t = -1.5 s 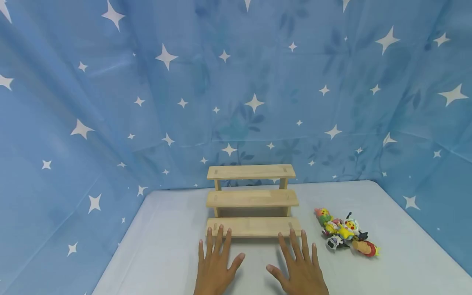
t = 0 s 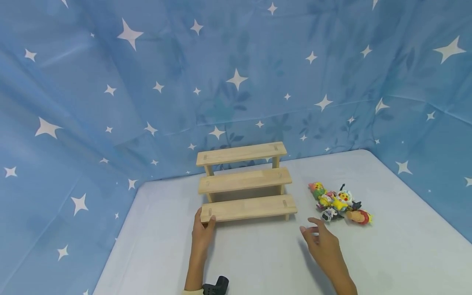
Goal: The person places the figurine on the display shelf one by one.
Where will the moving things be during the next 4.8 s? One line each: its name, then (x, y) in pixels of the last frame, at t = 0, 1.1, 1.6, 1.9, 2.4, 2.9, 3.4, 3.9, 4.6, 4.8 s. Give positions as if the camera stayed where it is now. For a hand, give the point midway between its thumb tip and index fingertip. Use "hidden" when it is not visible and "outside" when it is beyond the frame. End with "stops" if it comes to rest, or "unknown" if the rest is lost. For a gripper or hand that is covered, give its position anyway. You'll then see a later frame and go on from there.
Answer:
yellow Pikachu figurine with white hood: (342, 200) (342, 200) (343, 200) (343, 201) (344, 202) (344, 203) (343, 203) (344, 204) (352, 197) (347, 196)
tan, red and yellow figurine: (359, 216) hidden hidden (372, 219) (379, 222) stops
right hand: (310, 224) (355, 202) (353, 201) (353, 202) (354, 202) (355, 204) (352, 204) (354, 205) (359, 196) (353, 193)

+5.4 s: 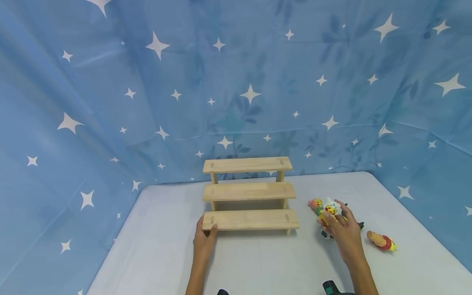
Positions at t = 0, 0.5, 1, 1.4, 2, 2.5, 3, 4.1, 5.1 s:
yellow Pikachu figurine with white hood: (330, 210) (320, 203) (298, 181) (275, 166) (251, 158) (234, 155) (225, 158) stops
right hand: (336, 206) (324, 200) (300, 180) (278, 166) (254, 159) (238, 157) (229, 160) stops

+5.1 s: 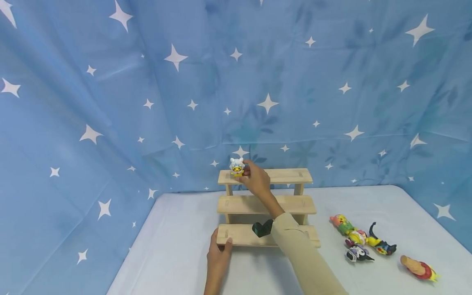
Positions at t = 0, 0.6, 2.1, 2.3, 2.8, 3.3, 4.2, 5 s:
right hand: (243, 170) (243, 170) (243, 170) (243, 171) (253, 172) (262, 177) (304, 213) (357, 247)

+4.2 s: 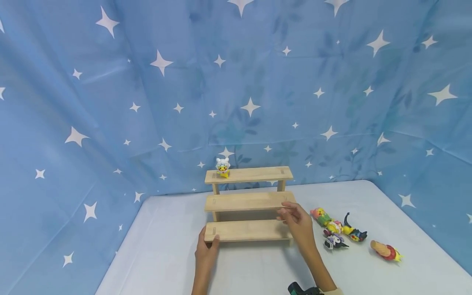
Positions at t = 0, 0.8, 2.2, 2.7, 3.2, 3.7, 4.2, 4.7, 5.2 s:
black and purple Kuromi figurine: (334, 242) hidden (336, 240) (337, 241) (338, 243) (340, 241) (342, 238) (341, 236) (339, 233)
right hand: (285, 207) (333, 236) (342, 237) (342, 240) (345, 244) (344, 241) (347, 238) stops

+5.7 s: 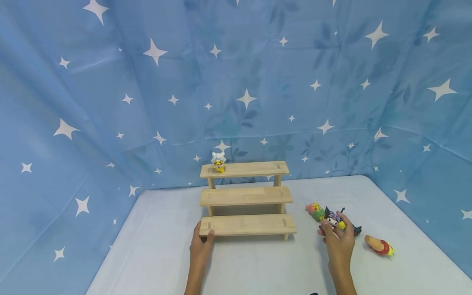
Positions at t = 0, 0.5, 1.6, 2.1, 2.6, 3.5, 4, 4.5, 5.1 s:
black and purple Kuromi figurine: (333, 219) (325, 211) (304, 187) (292, 172) (279, 161) (269, 159) stops
right hand: (337, 217) (329, 208) (312, 184) (297, 172) (282, 161) (273, 161) (273, 160) (271, 165) (270, 166)

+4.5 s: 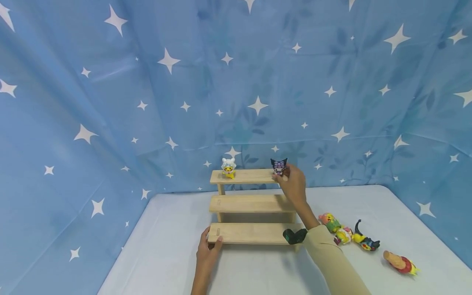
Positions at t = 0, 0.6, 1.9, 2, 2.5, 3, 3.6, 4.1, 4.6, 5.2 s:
right hand: (282, 172) (281, 172) (282, 172) (282, 172) (282, 172) (282, 173) (282, 173) (290, 177) (311, 201) (347, 237)

